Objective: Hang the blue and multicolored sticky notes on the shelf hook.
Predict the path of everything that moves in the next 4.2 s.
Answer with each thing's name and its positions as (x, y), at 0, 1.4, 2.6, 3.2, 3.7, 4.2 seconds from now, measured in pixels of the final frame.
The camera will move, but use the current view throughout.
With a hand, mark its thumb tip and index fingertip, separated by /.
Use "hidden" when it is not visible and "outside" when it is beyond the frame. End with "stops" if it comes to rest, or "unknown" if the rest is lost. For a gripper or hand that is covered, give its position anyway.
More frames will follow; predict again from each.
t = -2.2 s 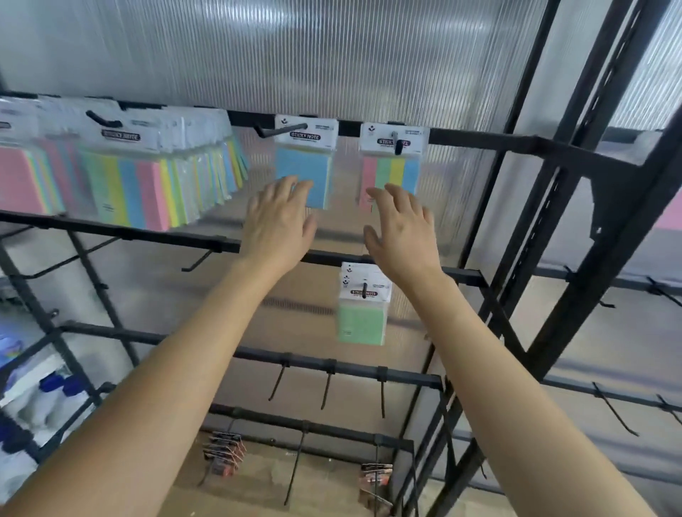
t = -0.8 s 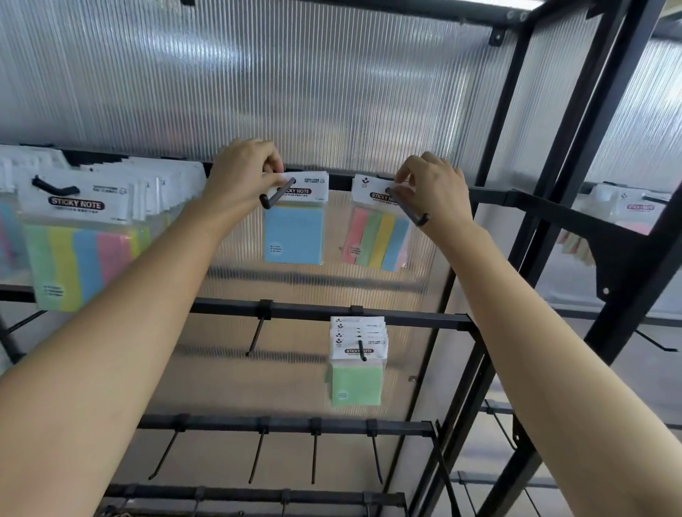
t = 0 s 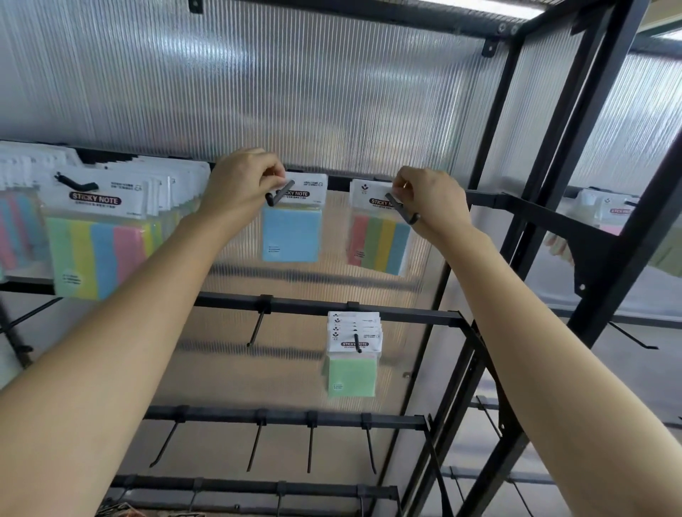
blue sticky note pack: (293, 219) (355, 321) outside outside outside outside
multicolored striped sticky note pack: (379, 227) (457, 321) outside outside outside outside
left hand: (283, 171)/(280, 174) (345, 249)/(339, 253) outside outside outside outside
right hand: (400, 182)/(400, 187) (505, 265)/(486, 263) outside outside outside outside

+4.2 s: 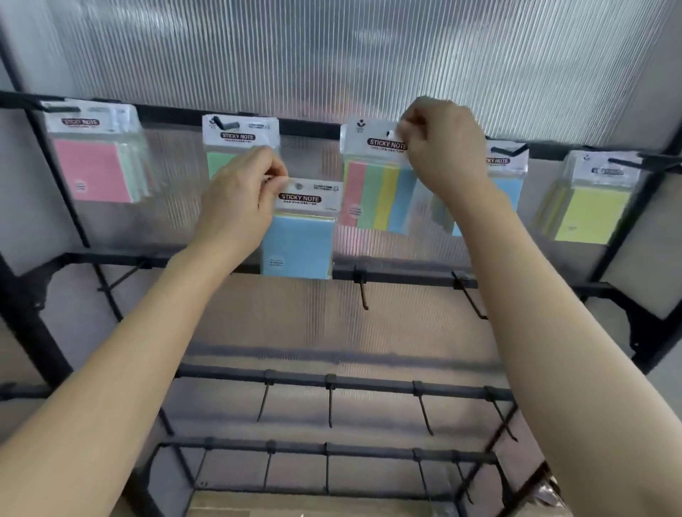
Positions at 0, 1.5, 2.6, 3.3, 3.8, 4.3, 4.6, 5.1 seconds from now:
blue sticky note pack: (302, 229) (354, 260) (522, 199) (493, 192) (487, 191) (488, 193) (488, 193) hidden
left hand: (279, 174)/(278, 177) (336, 208)/(334, 212) (393, 231)/(388, 207) (386, 224)/(376, 205) (378, 232)/(366, 214) (347, 280)/(337, 252) (267, 319)/(256, 286) (21, 450)/(18, 393)
right hand: (407, 119)/(400, 125) (400, 250)/(396, 239) (550, 146)/(551, 151) (523, 152)/(517, 157) (514, 163)/(530, 135) (407, 280)/(418, 228) (312, 327)/(319, 268) (84, 427)/(96, 349)

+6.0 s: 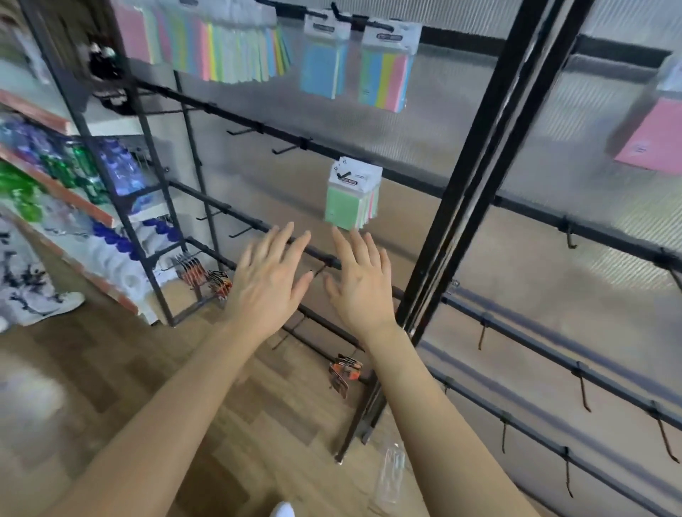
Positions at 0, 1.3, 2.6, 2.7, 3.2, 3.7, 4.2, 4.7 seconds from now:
blue sticky note pack: (323, 55) (323, 55) (314, 58) (313, 56) (301, 56) (279, 52) (251, 39) (316, 176)
multicolored striped sticky note pack: (387, 66) (387, 66) (391, 72) (390, 72) (376, 72) (362, 76) (336, 66) (368, 221)
left hand: (309, 270)/(301, 232) (307, 36)/(309, 4) (322, 1)/(320, 4) (319, 0)/(318, 2) outside/(302, 3) outside outside (313, 128)/(313, 133)
right hand: (331, 271)/(337, 223) (384, 56)/(413, 26) (401, 16)/(410, 25) (397, 16)/(408, 23) (388, 14)/(393, 25) (381, 6)/(378, 15) outside (396, 192)/(394, 196)

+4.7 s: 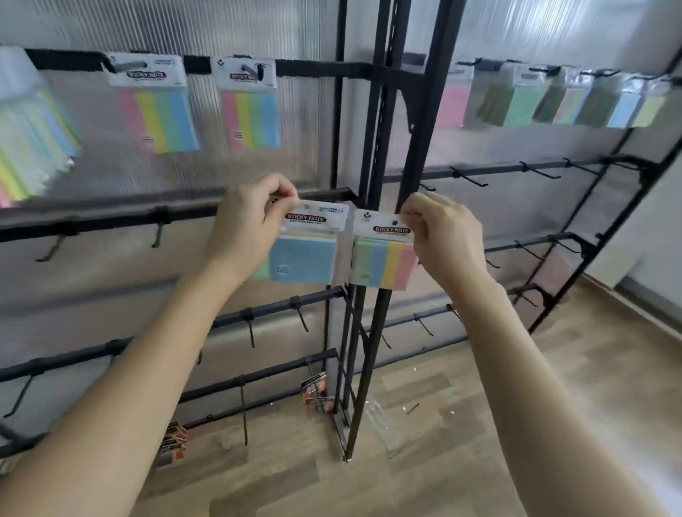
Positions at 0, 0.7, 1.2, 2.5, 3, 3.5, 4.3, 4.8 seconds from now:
blue sticky note pack: (307, 242) (483, 289) (557, 251) (565, 149) (570, 138) (561, 142) (565, 146) (598, 149)
multicolored striped sticky note pack: (383, 250) (544, 297) (613, 255) (592, 128) (590, 100) (580, 100) stops
left hand: (294, 198)/(296, 203) (490, 254)/(488, 260) (568, 216)/(566, 220) (572, 120)/(570, 123) (577, 108)/(575, 112) (570, 111)/(565, 115) (572, 118)/(571, 121) (611, 120)/(607, 124)
right hand: (421, 216)/(408, 220) (575, 272)/(566, 274) (643, 230)/(636, 234) (617, 99)/(609, 102) (619, 67)/(609, 71) (604, 69)/(596, 72) (597, 111)/(599, 89) (612, 153)/(615, 131)

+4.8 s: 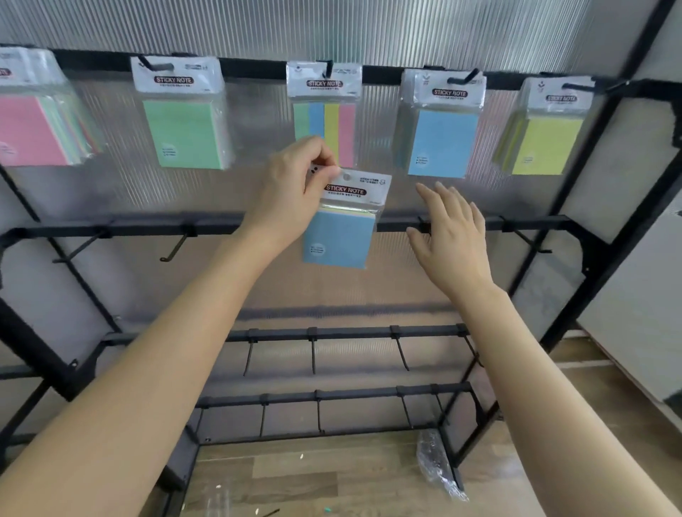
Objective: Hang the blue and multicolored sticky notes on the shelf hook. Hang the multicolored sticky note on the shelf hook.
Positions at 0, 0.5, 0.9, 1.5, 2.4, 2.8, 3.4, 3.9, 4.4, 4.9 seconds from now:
blue sticky note pack: (344, 219) (446, 165) (450, 128) (439, 131) (442, 130) (442, 130) hidden hidden hidden hidden
left hand: (331, 166)/(327, 173) (448, 109)/(444, 115) (447, 67)/(452, 73) (437, 74)/(440, 79) (412, 240)/(391, 201) (306, 366)/(275, 329) outside outside outside outside
right hand: (413, 225)/(422, 184) (496, 201)/(507, 156) (492, 190)/(498, 147) (486, 187)/(491, 142) (457, 269)/(452, 222) (351, 354)/(335, 308) outside outside outside outside

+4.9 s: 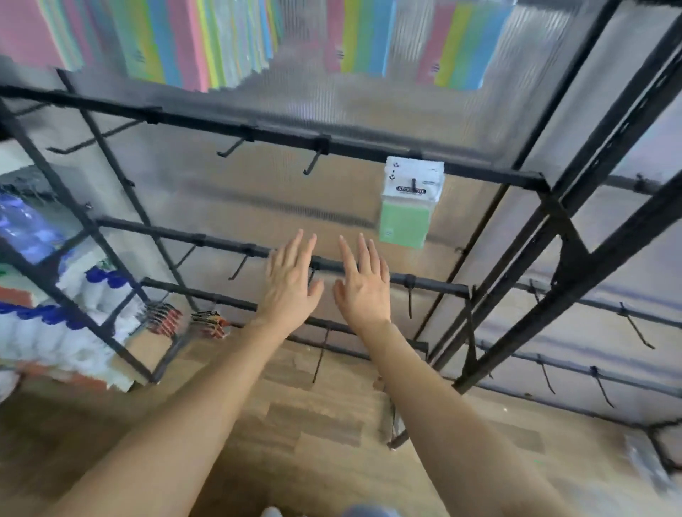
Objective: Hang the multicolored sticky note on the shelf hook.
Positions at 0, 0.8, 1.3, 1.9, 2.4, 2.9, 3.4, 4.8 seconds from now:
multicolored striped sticky note pack: (359, 27) (359, 27) (369, 20) (364, 21) (358, 16) (346, 28) (347, 25) outside
multicolored striped sticky note pack: (465, 37) (465, 37) (461, 32) (463, 34) (465, 35) (484, 47) (504, 40) outside
left hand: (321, 273)/(311, 231) (340, 28)/outside outside outside outside outside outside outside
right hand: (340, 276)/(345, 234) (473, 55)/outside outside outside outside outside outside outside

